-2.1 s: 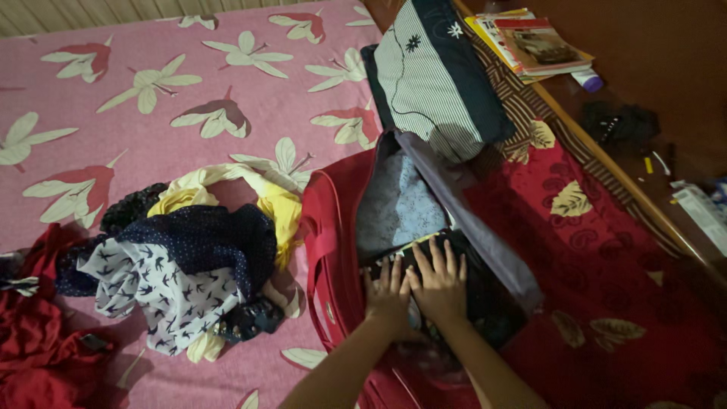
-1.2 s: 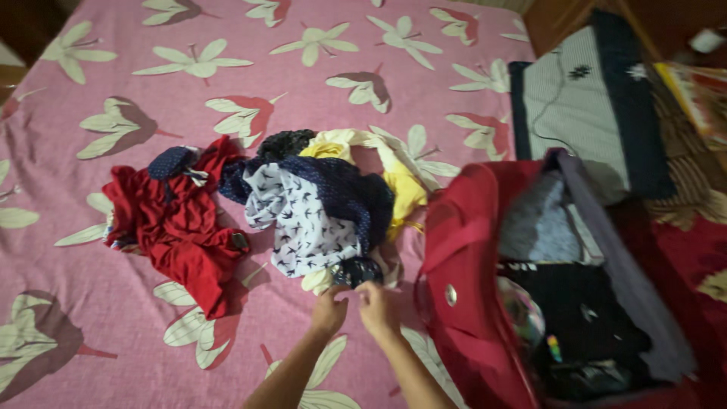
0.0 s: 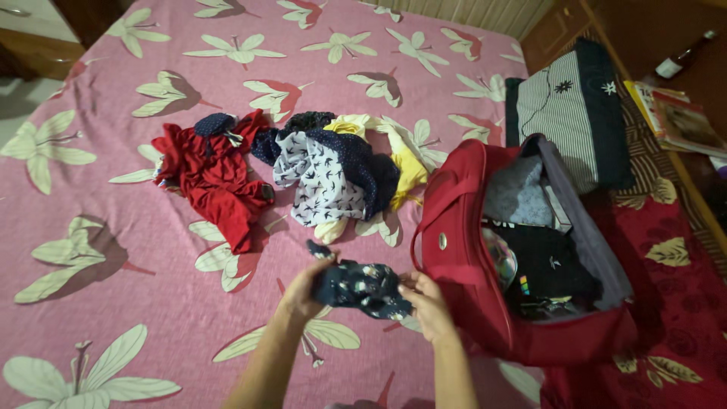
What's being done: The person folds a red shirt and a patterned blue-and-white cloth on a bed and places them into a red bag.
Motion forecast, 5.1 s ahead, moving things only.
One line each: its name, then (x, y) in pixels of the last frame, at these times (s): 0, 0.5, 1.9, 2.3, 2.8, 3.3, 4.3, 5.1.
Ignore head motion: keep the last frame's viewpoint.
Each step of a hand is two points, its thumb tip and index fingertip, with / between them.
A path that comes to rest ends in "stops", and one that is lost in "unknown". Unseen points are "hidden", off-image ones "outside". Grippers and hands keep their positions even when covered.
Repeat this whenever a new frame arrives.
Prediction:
dark blue floral cloth: (360, 286) (327, 281) (345, 274) (340, 280) (364, 274) (365, 272) (391, 269) (381, 252)
left hand: (331, 257)/(338, 257) (282, 238)/(284, 239) (361, 249)/(362, 240) (352, 257)/(367, 234) (363, 264)/(385, 239) (365, 231)/(354, 192) (386, 294)/(398, 268) (368, 249)/(379, 207)
right hand: (401, 288)/(400, 278) (361, 297)/(361, 287) (386, 245)/(384, 218) (383, 238)/(380, 221) (363, 254)/(373, 227) (377, 231)/(382, 216) (446, 201)/(443, 194) (445, 264)/(388, 248)

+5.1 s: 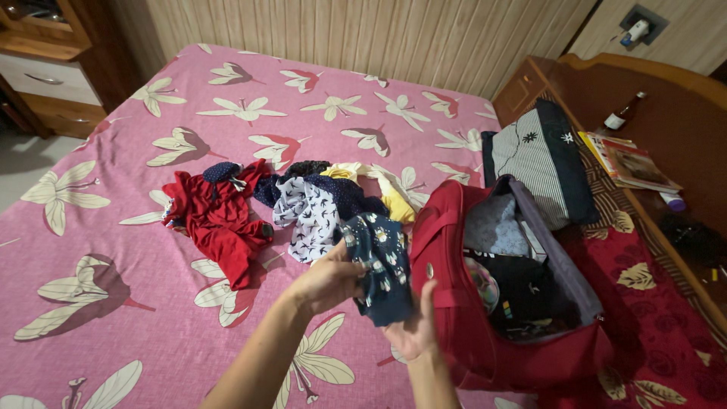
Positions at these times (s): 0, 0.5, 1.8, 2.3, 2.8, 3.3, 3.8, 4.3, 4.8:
dark blue floral cloth: (378, 267) (384, 294) (505, 303) (505, 293) (496, 279) (496, 279) (496, 279) (496, 279) hidden
red printed T-shirt: (216, 216) (216, 216) (216, 216) (216, 216) (216, 216) (205, 219) (225, 235) (292, 222) (360, 253)
left hand: (367, 267)/(376, 231) (352, 289)/(352, 301) (502, 287)/(508, 267) (495, 281)/(499, 262) (273, 283)/(279, 274) (239, 265)/(241, 268) (262, 281)/(270, 285) (248, 263)/(249, 249) (316, 221)/(315, 201)
right hand: (435, 282)/(384, 270) (402, 293)/(402, 288) (502, 291)/(514, 271) (501, 294)/(510, 275) (321, 274)/(323, 265) (270, 274)/(267, 269) (281, 261)/(262, 270) (292, 189)/(281, 188) (342, 157)/(323, 151)

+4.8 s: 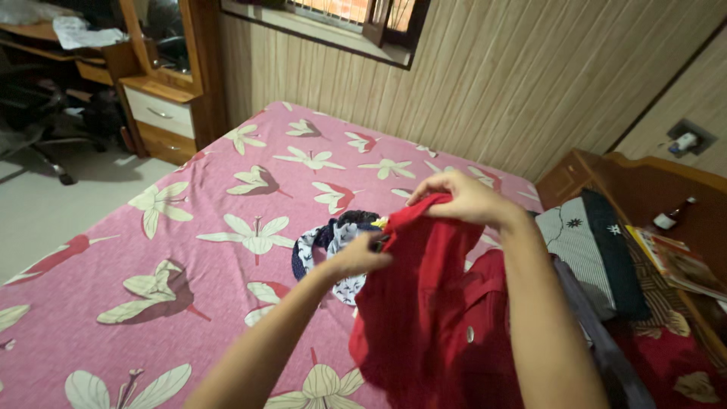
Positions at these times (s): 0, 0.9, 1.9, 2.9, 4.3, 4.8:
red printed T-shirt: (415, 301) (354, 302) (190, 238) (160, 317) (184, 315) (188, 310)
left hand: (383, 264)/(382, 246) (294, 258)/(294, 250) (32, 170)/(41, 164) outside (115, 247)/(117, 247) (105, 248)/(104, 250)
right hand: (430, 214)/(413, 207) (412, 259)/(408, 248) (264, 155)/(263, 152) (265, 368)/(255, 360) (226, 233)/(230, 235) (250, 221)/(243, 219)

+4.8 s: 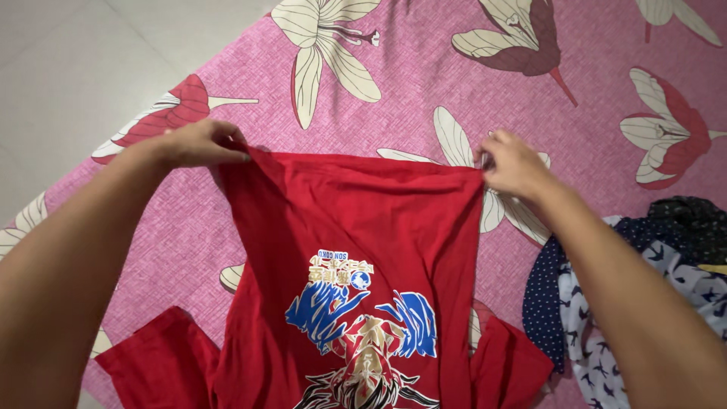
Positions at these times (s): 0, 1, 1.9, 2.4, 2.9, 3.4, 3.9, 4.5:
red printed T-shirt: (346, 290) (356, 283) (347, 318) (367, 368) (371, 399) (369, 390) (374, 401) (332, 383)
left hand: (243, 157)/(243, 150) (241, 140)/(235, 131) (456, 396)/(465, 370) outside outside outside outside outside
right hand: (490, 178)/(478, 163) (507, 158)/(511, 155) (513, 337)/(526, 330) outside outside outside outside outside

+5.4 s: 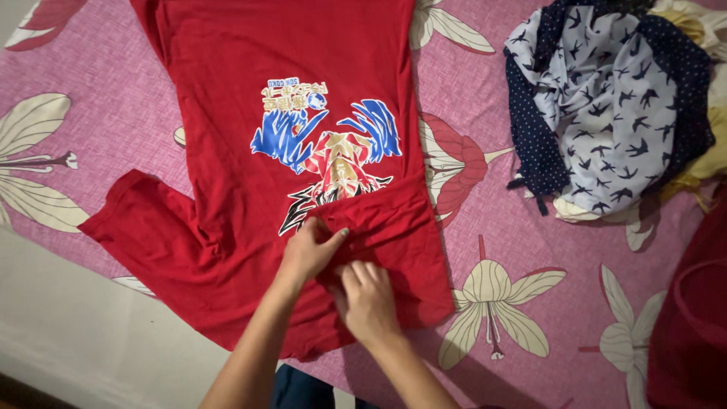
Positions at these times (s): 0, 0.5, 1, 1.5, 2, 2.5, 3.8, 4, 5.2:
red printed T-shirt: (301, 176) (306, 179) (304, 184) (304, 185) (299, 188) (303, 187) (291, 151) (297, 138) (273, 135)
left hand: (346, 232)/(325, 232) (351, 212)/(345, 206) (354, 209)/(361, 236) (370, 232)/(358, 210) (339, 226)/(312, 193) (320, 229)/(288, 212) (387, 196)/(368, 170) (391, 194)/(375, 173) (296, 233)/(273, 214)
right hand: (337, 288)/(341, 273) (306, 275)/(330, 273) (341, 263)/(359, 267) (345, 268)/(356, 263) (312, 292)/(328, 271) (404, 299)/(417, 273) (399, 24)/(411, 33) (383, 2)/outside (326, 18)/(326, 7)

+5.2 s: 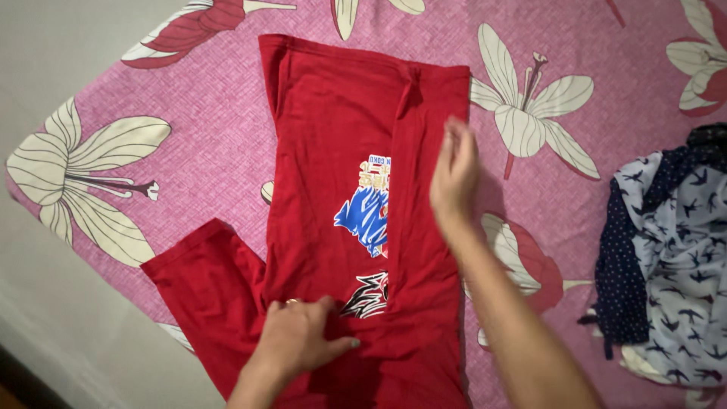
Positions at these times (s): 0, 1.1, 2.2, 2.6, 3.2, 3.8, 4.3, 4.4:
red printed T-shirt: (358, 233) (361, 325) (343, 322) (334, 350) (341, 335) (345, 312) (346, 316) (346, 326)
left hand: (352, 346)/(330, 308) (293, 370)/(275, 359) (282, 390)/(272, 378) outside/(314, 387) outside outside outside outside
right hand: (449, 135)/(450, 121) outside outside outside outside/(360, 378) (446, 345)/(453, 338) (445, 390)/(468, 380) (436, 399)/(455, 400)

